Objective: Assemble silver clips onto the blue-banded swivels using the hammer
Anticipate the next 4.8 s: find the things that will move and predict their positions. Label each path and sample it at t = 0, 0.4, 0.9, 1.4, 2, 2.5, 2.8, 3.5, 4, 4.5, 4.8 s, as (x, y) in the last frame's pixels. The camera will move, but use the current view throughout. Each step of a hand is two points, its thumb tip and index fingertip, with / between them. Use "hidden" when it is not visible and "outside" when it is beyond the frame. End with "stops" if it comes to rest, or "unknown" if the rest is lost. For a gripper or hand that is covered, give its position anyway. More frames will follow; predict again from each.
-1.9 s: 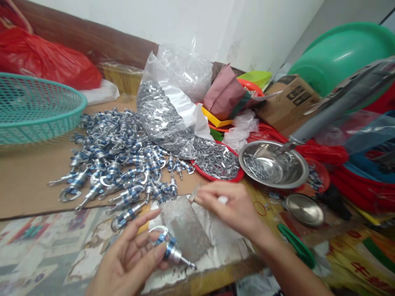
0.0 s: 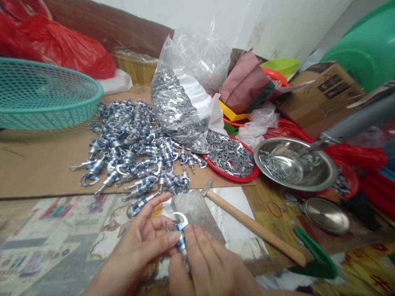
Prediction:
blue-banded swivel: (181, 240) (183, 242) (183, 242) (183, 243) (194, 247) (196, 249) (194, 250) (190, 261) (187, 257) stops
wooden-handled hammer: (249, 223) (242, 217) (248, 233) (242, 211) (250, 220) stops
small silver clip: (185, 224) (188, 230) (186, 231) (187, 232) hidden hidden hidden hidden hidden hidden hidden
small silver clip: hidden hidden hidden hidden hidden hidden hidden hidden hidden (208, 204) (192, 241)
left hand: (182, 230)/(170, 196) (182, 231)/(170, 196) (182, 231)/(170, 197) (182, 232)/(179, 207) (185, 245)/(190, 249) (191, 244)/(183, 213) (187, 248)/(195, 250) unknown
right hand: (178, 257)/(175, 252) (224, 217)/(216, 201) (255, 242)/(233, 221) (234, 215)/(223, 195) (229, 160)/(229, 157) (199, 239)/(190, 248) (200, 267)/(196, 251) (200, 265)/(192, 262) (235, 167)/(231, 164) (218, 195)/(211, 199) (200, 241)/(191, 246)

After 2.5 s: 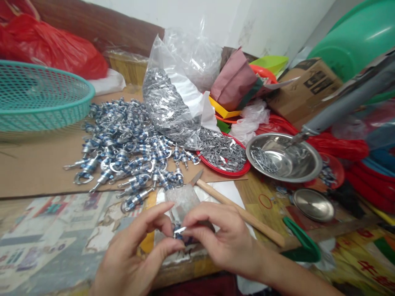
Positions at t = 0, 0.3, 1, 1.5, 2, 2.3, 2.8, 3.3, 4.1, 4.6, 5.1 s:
blue-banded swivel: (184, 236) (181, 236) (178, 246) (177, 245) (178, 243) stops
wooden-handled hammer: (236, 208) (236, 208) (236, 208) (236, 208) (236, 208) (236, 208) (236, 208) (226, 202) (253, 235) (231, 209) (240, 217)
small silver clip: hidden hidden hidden hidden (199, 197) (182, 231) (182, 231) (182, 231) (186, 226) (186, 226) (194, 207)
left hand: (180, 232)/(172, 204) (176, 236)/(182, 237) unknown
right hand: (186, 226)/(178, 235) (186, 250)/(182, 235) (186, 249)/(180, 247) (227, 162)/(224, 160) (207, 188)/(201, 192) (189, 230)/(181, 236) (180, 225)/(176, 228) (214, 198)/(211, 191) (252, 245)/(241, 223) (218, 203)/(213, 189) (194, 212)/(193, 189)

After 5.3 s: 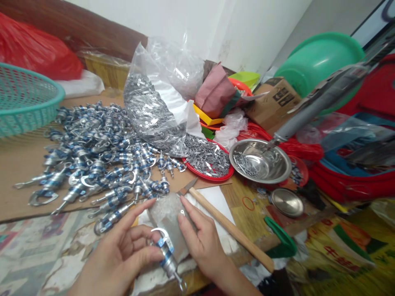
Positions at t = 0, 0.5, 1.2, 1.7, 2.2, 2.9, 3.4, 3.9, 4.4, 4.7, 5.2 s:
blue-banded swivel: (167, 258) (166, 258) (165, 254) (167, 256) (168, 255) (165, 243) (170, 241) (162, 238) (173, 246) (171, 248) (160, 253)
wooden-handled hammer: (226, 224) (226, 224) (226, 224) (217, 230) (218, 225) (219, 217) (225, 225) stops
small silver clip: (182, 213) hidden hidden (170, 243) (170, 242) hidden hidden hidden hidden hidden hidden
small silver clip: hidden hidden hidden hidden hidden hidden hidden (161, 229) (160, 243) (160, 252) (159, 269)
left hand: (165, 243)/(152, 204) (163, 243)/(153, 205) (162, 246)/(150, 208) (164, 243)/(154, 205) (165, 243)/(153, 204) (160, 235)/(160, 238) (161, 239)/(162, 242) (166, 240)/(165, 219) (162, 244)/(170, 243) (161, 255)/(169, 252) (161, 248)/(161, 236)
right hand: (181, 220)/(178, 197) (177, 244)/(167, 246) (178, 249)/(169, 246) (207, 221)/(202, 211) unknown

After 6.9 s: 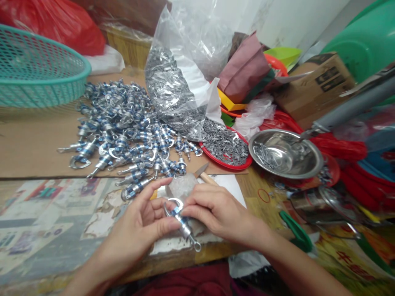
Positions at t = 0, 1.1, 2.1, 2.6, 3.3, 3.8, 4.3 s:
blue-banded swivel: (183, 223) (180, 218) (183, 220) outside hidden hidden hidden
blue-banded swivel: (134, 189) (134, 189) (134, 189) (134, 189) (187, 208) (184, 216) (192, 226)
wooden-handled hammer: (213, 183) (237, 221) (235, 215) (246, 205) stops
small silver clip: hidden hidden hidden hidden (207, 167) (185, 213) hidden
right hand: (183, 210)/(185, 215) (241, 237)/(222, 212) (229, 214)/(217, 192) (228, 164)/(225, 159) (211, 166)/(207, 167) (194, 211)/(185, 219) (203, 226)/(191, 224)

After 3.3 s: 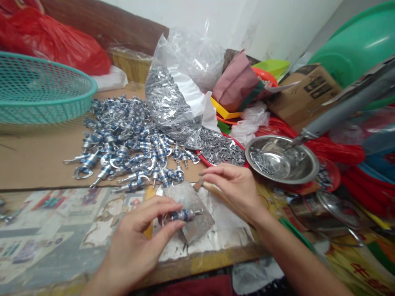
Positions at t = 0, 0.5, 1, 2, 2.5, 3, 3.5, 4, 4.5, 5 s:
blue-banded swivel: (181, 215) (177, 222) (183, 232) (181, 231) (176, 228) (178, 232) (177, 230) stops
wooden-handled hammer: (219, 196) (219, 196) (219, 196) (219, 196) (219, 196) (219, 196) (219, 196) (219, 196) (235, 207) (228, 229)
small silver clip: (201, 174) (177, 220) hidden hidden hidden hidden hidden hidden hidden hidden
small silver clip: hidden hidden hidden hidden hidden hidden (224, 161) (173, 214) (179, 219) hidden
left hand: (180, 219)/(182, 209) (179, 221)/(184, 213) (182, 230)/(190, 232) (176, 224)/(179, 228) (178, 229)/(164, 197) (178, 221)/(171, 186) (174, 220)/(166, 183) stops
right hand: (205, 173)/(202, 175) (186, 217)/(178, 225) (194, 232)/(181, 230) (197, 251)/(183, 245) (183, 236)/(181, 229) (221, 160)/(222, 155) (221, 158)/(219, 158) (174, 215)/(170, 217) (228, 205)/(227, 197) (249, 253)/(231, 224)

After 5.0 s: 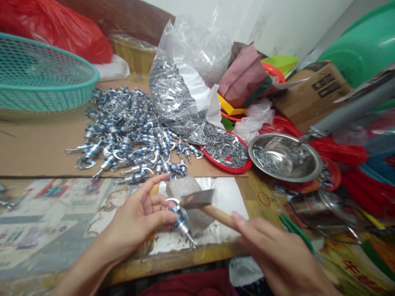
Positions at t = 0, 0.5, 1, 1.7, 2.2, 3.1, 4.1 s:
blue-banded swivel: (181, 222) (182, 221) (190, 219) (189, 220) (189, 217) (184, 219) (182, 226)
wooden-handled hammer: (235, 223) (233, 194) (234, 199) stops
left hand: (179, 213)/(168, 177) (179, 212)/(176, 195) (184, 217)/(187, 219) (178, 220)/(188, 216) (184, 220)/(190, 195) (189, 222)/(184, 205) (179, 219)/(180, 215)
right hand: (253, 246)/(238, 217) (225, 202)/(220, 183) (222, 156)/(223, 151) (227, 155)/(225, 155) (201, 215)/(187, 220) (193, 233)/(186, 228) (211, 183)/(207, 185)

